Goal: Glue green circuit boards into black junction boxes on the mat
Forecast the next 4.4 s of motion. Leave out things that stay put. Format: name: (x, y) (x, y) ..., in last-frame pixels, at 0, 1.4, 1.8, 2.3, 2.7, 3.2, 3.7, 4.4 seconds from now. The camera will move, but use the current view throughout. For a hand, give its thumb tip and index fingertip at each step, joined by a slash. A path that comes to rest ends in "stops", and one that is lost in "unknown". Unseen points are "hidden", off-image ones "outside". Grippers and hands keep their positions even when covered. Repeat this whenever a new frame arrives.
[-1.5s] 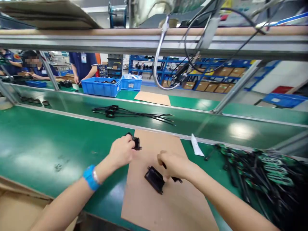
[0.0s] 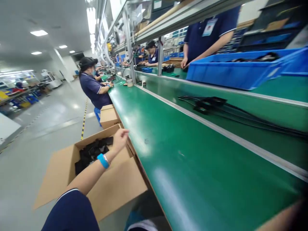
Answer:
left hand: (135, 137)/(134, 134) outside outside unknown

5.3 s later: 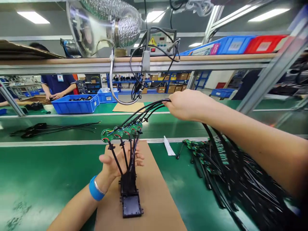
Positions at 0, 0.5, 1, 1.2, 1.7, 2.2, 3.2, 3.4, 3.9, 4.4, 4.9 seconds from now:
round green circuit board with cables: (137, 126) (128, 140) (134, 161) (132, 164) (127, 150) stops
round green circuit board with cables: (131, 129) (125, 148) (133, 178) (131, 182) (130, 180) (130, 179) (127, 157) stops
round green circuit board with cables: (125, 132) (121, 160) (129, 194) (127, 198) (126, 194) (126, 195) (126, 188) (127, 183) (129, 173) (125, 171) (126, 174)
round green circuit board with cables: (117, 133) (116, 176) (124, 210) (122, 209) (120, 206) (120, 209) (121, 204) (120, 209) stops
round green circuit board with cables: (107, 135) (108, 197) hidden hidden hidden hidden hidden hidden hidden (112, 217) (111, 223)
left hand: (105, 159)/(141, 147) (110, 176)/(116, 166) (111, 208)/(117, 189) (118, 173)/(111, 181) (113, 152)/(112, 156) (116, 184)/(115, 182) (120, 187)/(119, 181) (117, 197)/(116, 191) (116, 174)/(120, 173) (114, 212)/(114, 199) (109, 203)/(117, 196)

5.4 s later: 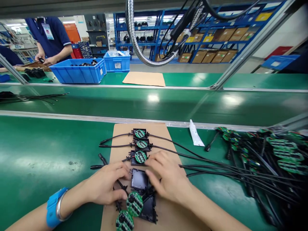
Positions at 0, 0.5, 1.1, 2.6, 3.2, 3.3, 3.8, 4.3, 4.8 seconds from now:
round green circuit board with cables: (135, 203) (137, 215) (142, 177) stops
round green circuit board with cables: (125, 222) (128, 222) (126, 218) (143, 200) (145, 195) stops
white glue tube: (195, 134) (195, 134) (195, 134) (195, 134) (162, 139) (155, 139) (145, 137) (147, 141) (152, 122)
left hand: (126, 196)/(130, 184) (126, 202)/(129, 196) (127, 175)/(130, 169) (116, 196)/(120, 189) (159, 154)/(159, 156) (159, 150)/(156, 157) (148, 149)/(145, 159) (150, 146)/(150, 150) (130, 123)/(139, 134)
right hand: (149, 172)/(145, 167) (139, 217)/(139, 214) (154, 177)/(154, 174) (180, 172)/(180, 175) (160, 133)/(161, 135) (155, 138)/(153, 138) (152, 148)/(147, 156) (153, 145)/(152, 154) (140, 119)/(134, 115)

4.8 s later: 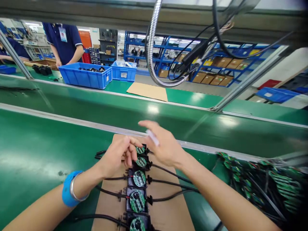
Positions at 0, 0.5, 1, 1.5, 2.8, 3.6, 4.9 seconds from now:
white glue tube: (153, 137) (149, 133) (152, 137) (156, 140) (152, 149) (160, 152) (162, 184)
left hand: (133, 140)/(141, 152) (138, 171)/(141, 159) (138, 170)/(141, 159) (137, 170)/(141, 159) (133, 187)/(142, 174) (132, 182)/(142, 174) (134, 199)/(140, 193)
right hand: (144, 137)/(138, 131) (146, 118)/(145, 129) (146, 121)/(146, 132) (151, 124)/(150, 135) (148, 131)/(148, 144) (154, 134)/(155, 146) (157, 163)/(158, 178)

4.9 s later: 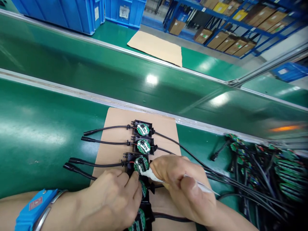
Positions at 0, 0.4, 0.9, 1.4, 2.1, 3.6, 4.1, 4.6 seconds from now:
white glue tube: (173, 180) (177, 172) (205, 203) outside outside outside outside outside
left hand: (135, 196)/(141, 185) (134, 197)/(141, 184) (131, 221)/(140, 208) outside/(138, 217) outside/(136, 219) unknown
right hand: (197, 185)/(182, 192) (199, 170)/(184, 183) (251, 219)/(214, 217) outside outside unknown

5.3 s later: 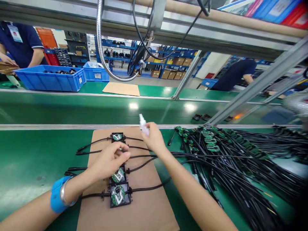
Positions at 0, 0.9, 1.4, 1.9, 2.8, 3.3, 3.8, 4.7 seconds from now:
round green circuit board with cables: (118, 195) (120, 196) (118, 192) (116, 191) (117, 190) (117, 191) (118, 191) (118, 188)
white glue tube: (144, 126) (155, 132) stops
left hand: (129, 154)/(129, 152) (104, 196)/(106, 203) (110, 193)/(112, 195) (104, 193)/(110, 191) (97, 202)/(108, 187) (100, 213)/(110, 191) (112, 205)/(117, 205) (116, 215)/(125, 190)
right hand: (141, 132)/(144, 127) (152, 211)/(133, 204) (135, 207)/(127, 201) (128, 209)/(119, 191) (125, 208)/(118, 192) (126, 204)/(119, 193) (132, 199)/(131, 206) (133, 187)/(127, 192)

